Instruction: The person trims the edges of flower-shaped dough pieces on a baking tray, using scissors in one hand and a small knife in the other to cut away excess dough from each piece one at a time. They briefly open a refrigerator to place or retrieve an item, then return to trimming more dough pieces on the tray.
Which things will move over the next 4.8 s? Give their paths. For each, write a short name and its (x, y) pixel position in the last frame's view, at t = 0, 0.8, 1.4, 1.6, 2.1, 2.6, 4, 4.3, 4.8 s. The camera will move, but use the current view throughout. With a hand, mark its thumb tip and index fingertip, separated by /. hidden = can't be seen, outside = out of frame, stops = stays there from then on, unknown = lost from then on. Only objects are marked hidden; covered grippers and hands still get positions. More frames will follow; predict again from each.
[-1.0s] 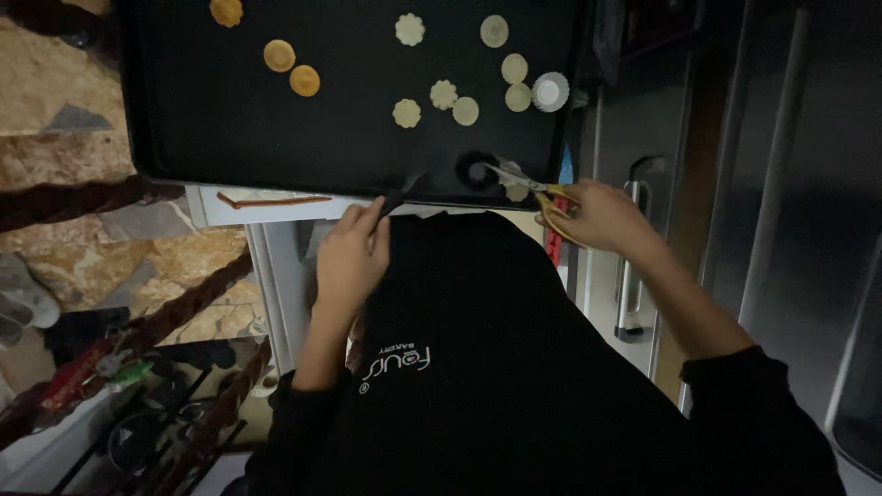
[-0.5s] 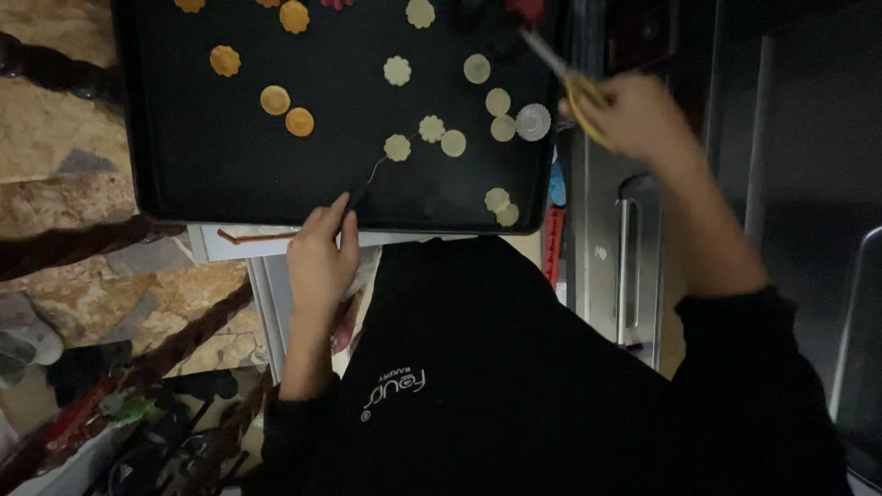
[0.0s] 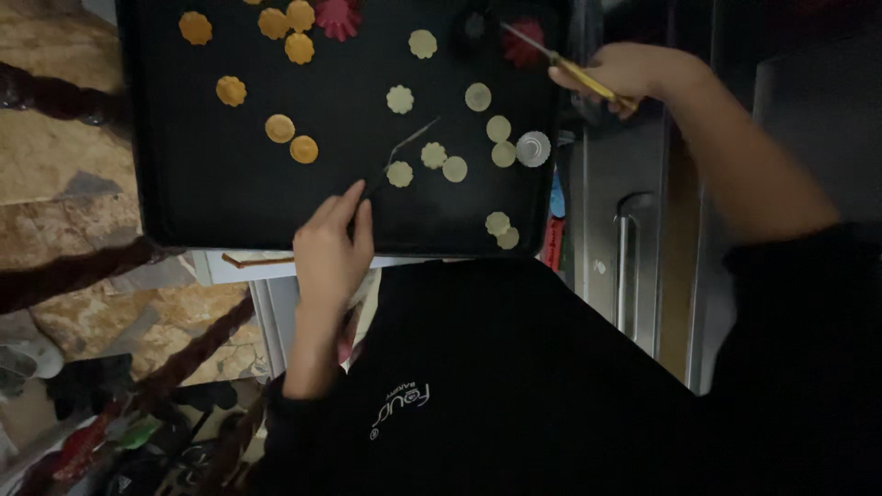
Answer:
yellow-handled scissors: (565, 65) (530, 88) (733, 449) outside outside outside outside outside outside
black-handled palette knife: (380, 171) (340, 209) (566, 302) (627, 427) outside outside hidden hidden outside
stack of dark red fluted molds: (471, 37) (479, 10) outside outside outside outside outside outside hidden
left hand: (363, 203)/(362, 183) (324, 248)/(319, 226) (533, 306)/(550, 294) (595, 424)/(610, 418) outside outside outside outside outside
right hand: (551, 80)/(596, 105) (523, 100)/(528, 129) (708, 452)/(698, 427) outside outside outside outside outside outside

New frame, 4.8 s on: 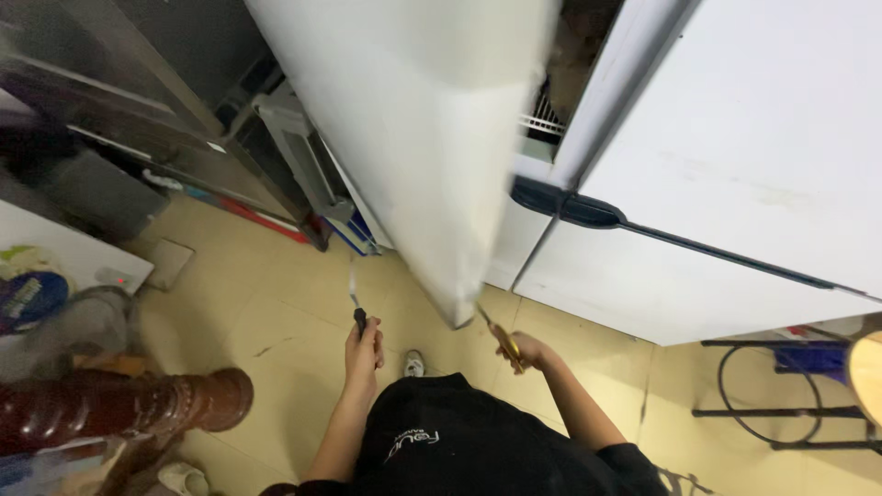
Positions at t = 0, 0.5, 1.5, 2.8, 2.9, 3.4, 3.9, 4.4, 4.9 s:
yellow-handled scissors: (499, 333) (351, 291) outside outside outside outside outside outside outside
black-handled palette knife: (360, 314) (211, 312) outside outside outside outside outside stops
white refrigerator door: (413, 124) (440, 75) hidden hidden hidden hidden hidden hidden hidden
left hand: (371, 314)/(381, 318) (207, 315)/(227, 307) outside outside outside outside outside stops
right hand: (480, 328)/(481, 352) (324, 292)/(356, 304) outside outside outside outside outside outside outside

